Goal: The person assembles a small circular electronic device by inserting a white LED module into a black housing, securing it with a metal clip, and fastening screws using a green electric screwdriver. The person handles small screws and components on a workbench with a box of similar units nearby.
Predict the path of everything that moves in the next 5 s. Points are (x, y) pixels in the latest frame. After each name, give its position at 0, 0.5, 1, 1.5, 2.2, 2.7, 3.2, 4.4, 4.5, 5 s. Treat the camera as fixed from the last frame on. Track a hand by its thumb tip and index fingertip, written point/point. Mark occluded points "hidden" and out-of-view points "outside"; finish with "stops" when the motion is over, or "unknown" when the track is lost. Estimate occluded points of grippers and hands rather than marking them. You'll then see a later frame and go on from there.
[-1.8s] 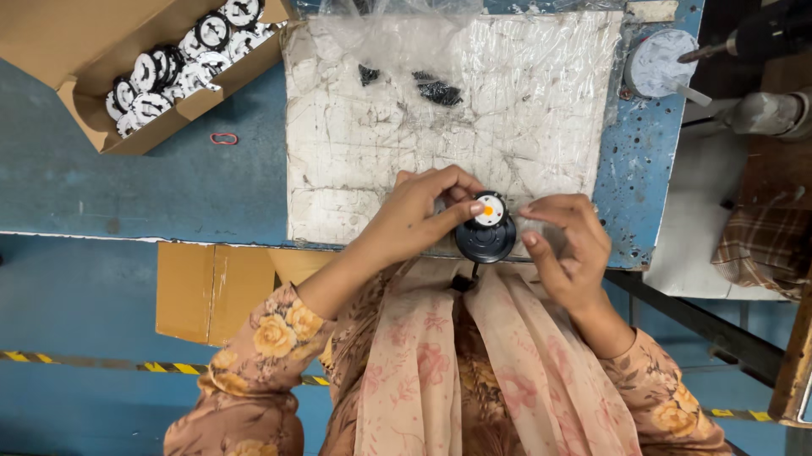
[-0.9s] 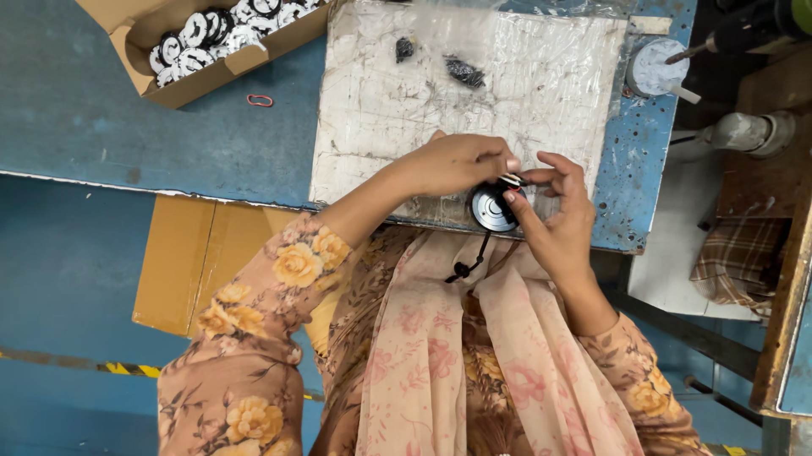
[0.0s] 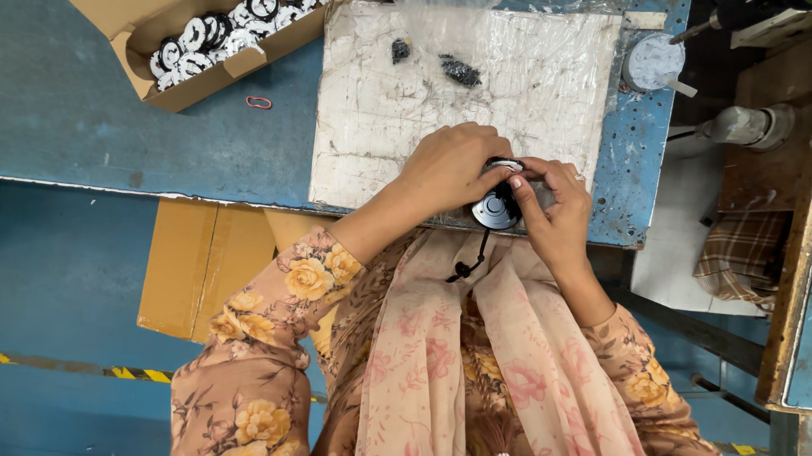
black round housing with cable: (496, 206) (493, 207) (489, 210) (498, 209) (496, 203) (496, 202) (496, 196) (507, 152) (505, 152) (497, 165)
white round LED module: (504, 166) (503, 167) (500, 168) (503, 167) (501, 160) (502, 155) (504, 152) (513, 115) (511, 116) (515, 128)
left hand: (505, 172)/(500, 162) (501, 174)/(499, 165) (502, 171)/(503, 159) (491, 178)/(492, 153) (495, 168)/(497, 144) (500, 157)/(493, 144) (494, 157)/(494, 140) (505, 118)/(499, 102) (501, 123)/(496, 107) (495, 133)/(504, 102)
right hand: (514, 178)/(521, 161) (511, 179)/(518, 170) (508, 176)/(513, 168) (516, 170)/(515, 160) (509, 169)/(514, 161) (510, 159)/(515, 153) (512, 156)/(515, 145) (527, 122)/(532, 108) (527, 133)/(533, 112) (491, 200)/(522, 129)

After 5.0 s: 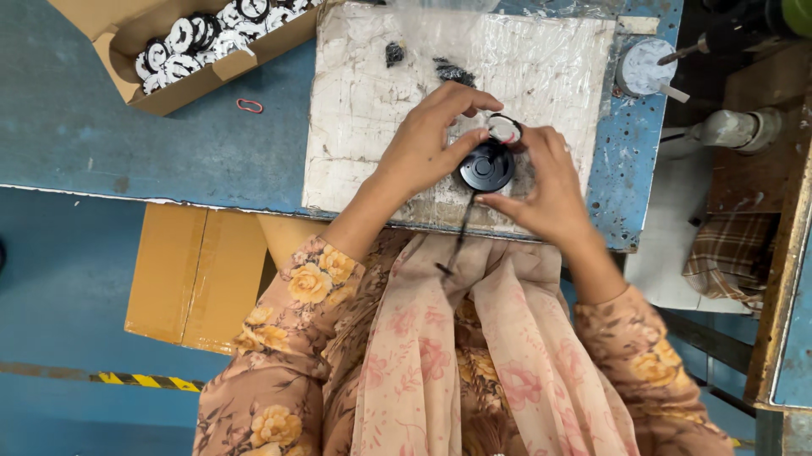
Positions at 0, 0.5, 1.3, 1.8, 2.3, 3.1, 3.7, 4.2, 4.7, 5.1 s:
black round housing with cable: (486, 166) (484, 172) (492, 188) (491, 201) (484, 203) (488, 204) (488, 207) (486, 206) (488, 203) (477, 191)
white round LED module: (504, 129) (514, 140) (535, 197) (532, 217) (517, 223) (495, 185) (494, 186) (493, 188) (490, 191) (477, 204)
left hand: (484, 134)/(493, 103) (487, 203)/(467, 130) (456, 245)/(449, 174) (373, 254)/(369, 228) (471, 236)/(495, 172) (486, 195)/(483, 181) (486, 185)/(484, 172) (486, 185)/(483, 176) (480, 198)/(487, 173) (467, 210)/(473, 193)
right hand: (480, 201)/(510, 130) (508, 197)/(517, 164) (500, 220)/(516, 141) (491, 230)/(517, 171) (528, 228)/(515, 208) (507, 189)/(508, 179) (508, 195)/(509, 181) (507, 196)/(502, 190) (477, 233)/(495, 170) (460, 217)/(495, 171)

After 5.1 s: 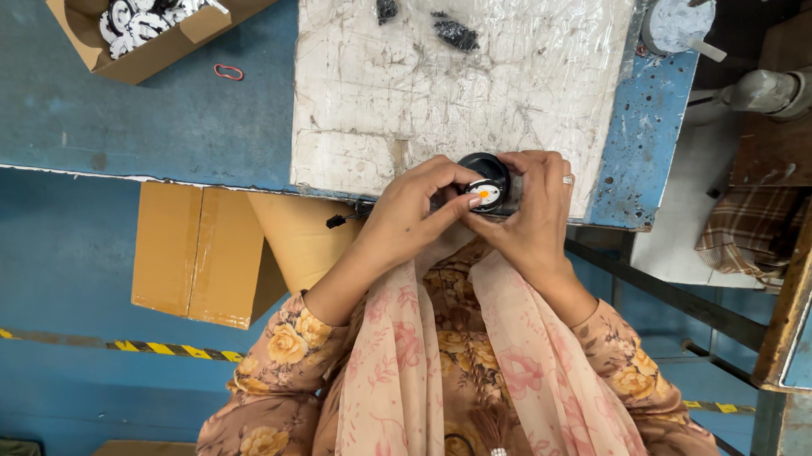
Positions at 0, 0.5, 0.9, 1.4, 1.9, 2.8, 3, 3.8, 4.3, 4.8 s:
white round LED module: (483, 194) (475, 187) (482, 188) (484, 189) (485, 191) (490, 186) (491, 189) (498, 187) (496, 178) (499, 187)
left hand: (472, 201)/(479, 181) (470, 189)/(466, 178) (477, 192)/(474, 183) (477, 191)/(475, 183) (481, 195)/(476, 187) (484, 187)/(479, 175) (480, 195)/(476, 186) (485, 197)/(492, 172) (486, 186)/(490, 163) (485, 194)/(488, 179)
right hand: (465, 204)/(505, 155) (467, 215)/(504, 148) (496, 207)/(507, 164) (505, 195)/(499, 175) (502, 200)/(505, 183) (504, 192)/(502, 184) (502, 195)/(503, 187) (517, 190)/(513, 179) (513, 181)/(512, 169) (519, 193)/(516, 175)

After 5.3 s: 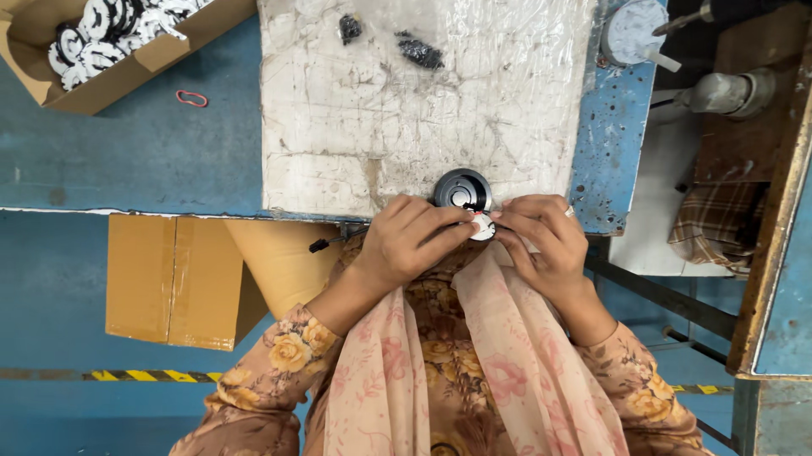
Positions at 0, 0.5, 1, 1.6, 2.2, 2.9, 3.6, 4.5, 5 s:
white round LED module: (481, 227) (482, 224) (480, 223) (475, 208) (481, 201) (485, 194) (481, 184) (482, 182) (476, 179)
left hand: (453, 237)/(470, 224) (459, 232)/(472, 222) (463, 231)/(462, 222) (455, 223)/(459, 207) (469, 205)/(466, 182) (476, 198)/(471, 179) (475, 188)/(469, 176) (474, 195)/(471, 177) (466, 185)/(465, 162)
right hand: (494, 227)/(500, 214) (496, 227)/(504, 206) (503, 213)/(497, 205) (494, 189)/(495, 183) (495, 210)/(497, 193) (495, 199)/(497, 183) (496, 192)/(499, 174) (500, 183)/(502, 172) (503, 182)/(499, 172)

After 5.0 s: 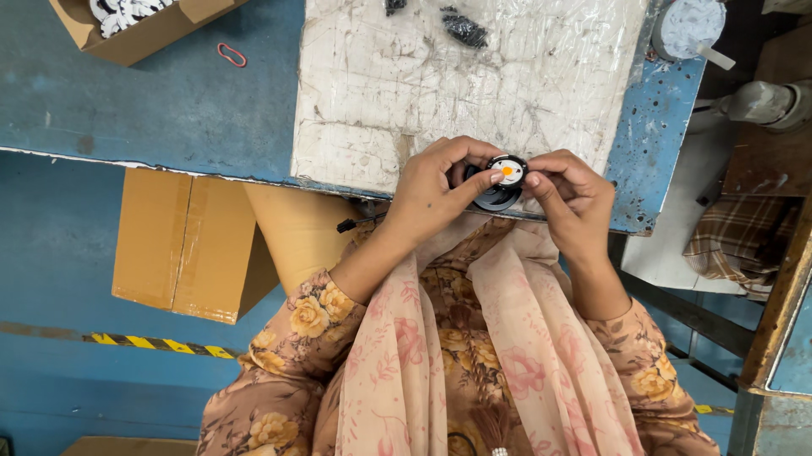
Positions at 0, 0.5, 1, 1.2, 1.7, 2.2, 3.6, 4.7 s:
white round LED module: (506, 171) (515, 174) (521, 177) (521, 176) (526, 175) (519, 176) (522, 210) (522, 212)
left hand: (497, 175)/(498, 153) (508, 178)/(512, 162) (511, 184)/(509, 172) (512, 177)/(512, 169) (517, 194)/(519, 166) (512, 183)/(512, 171) (498, 209)/(513, 206) (503, 210)/(510, 206)
right hand: (532, 176)/(528, 167) (529, 186)/(533, 171) (532, 185)/(532, 176) (531, 185)/(533, 174) (538, 179)/(540, 170) (530, 185)/(530, 174) (553, 206)/(579, 182) (740, 76)/(736, 84)

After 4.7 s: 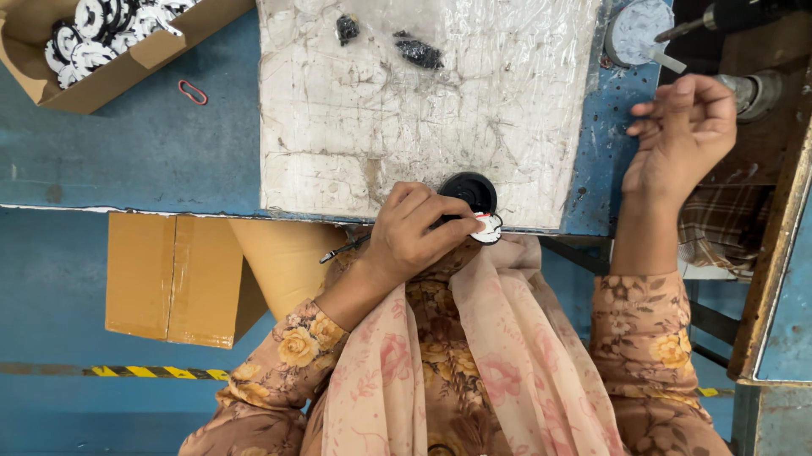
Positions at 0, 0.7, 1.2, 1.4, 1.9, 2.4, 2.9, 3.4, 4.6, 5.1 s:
flat paste applicator stick: (670, 62) (666, 48) (673, 45) (681, 40) (651, 64) (529, 226) (511, 223) (508, 221) (499, 224) (504, 228)
right hand: (685, 75)/(683, 82) (711, 38)/(706, 40) (718, 50)/(717, 47) (722, 45)/(728, 35) (688, 50)/(686, 55) (571, 221)/(572, 219) (548, 218)/(548, 210) (548, 212)/(542, 208) (530, 227)/(533, 224) (535, 220)/(547, 219)

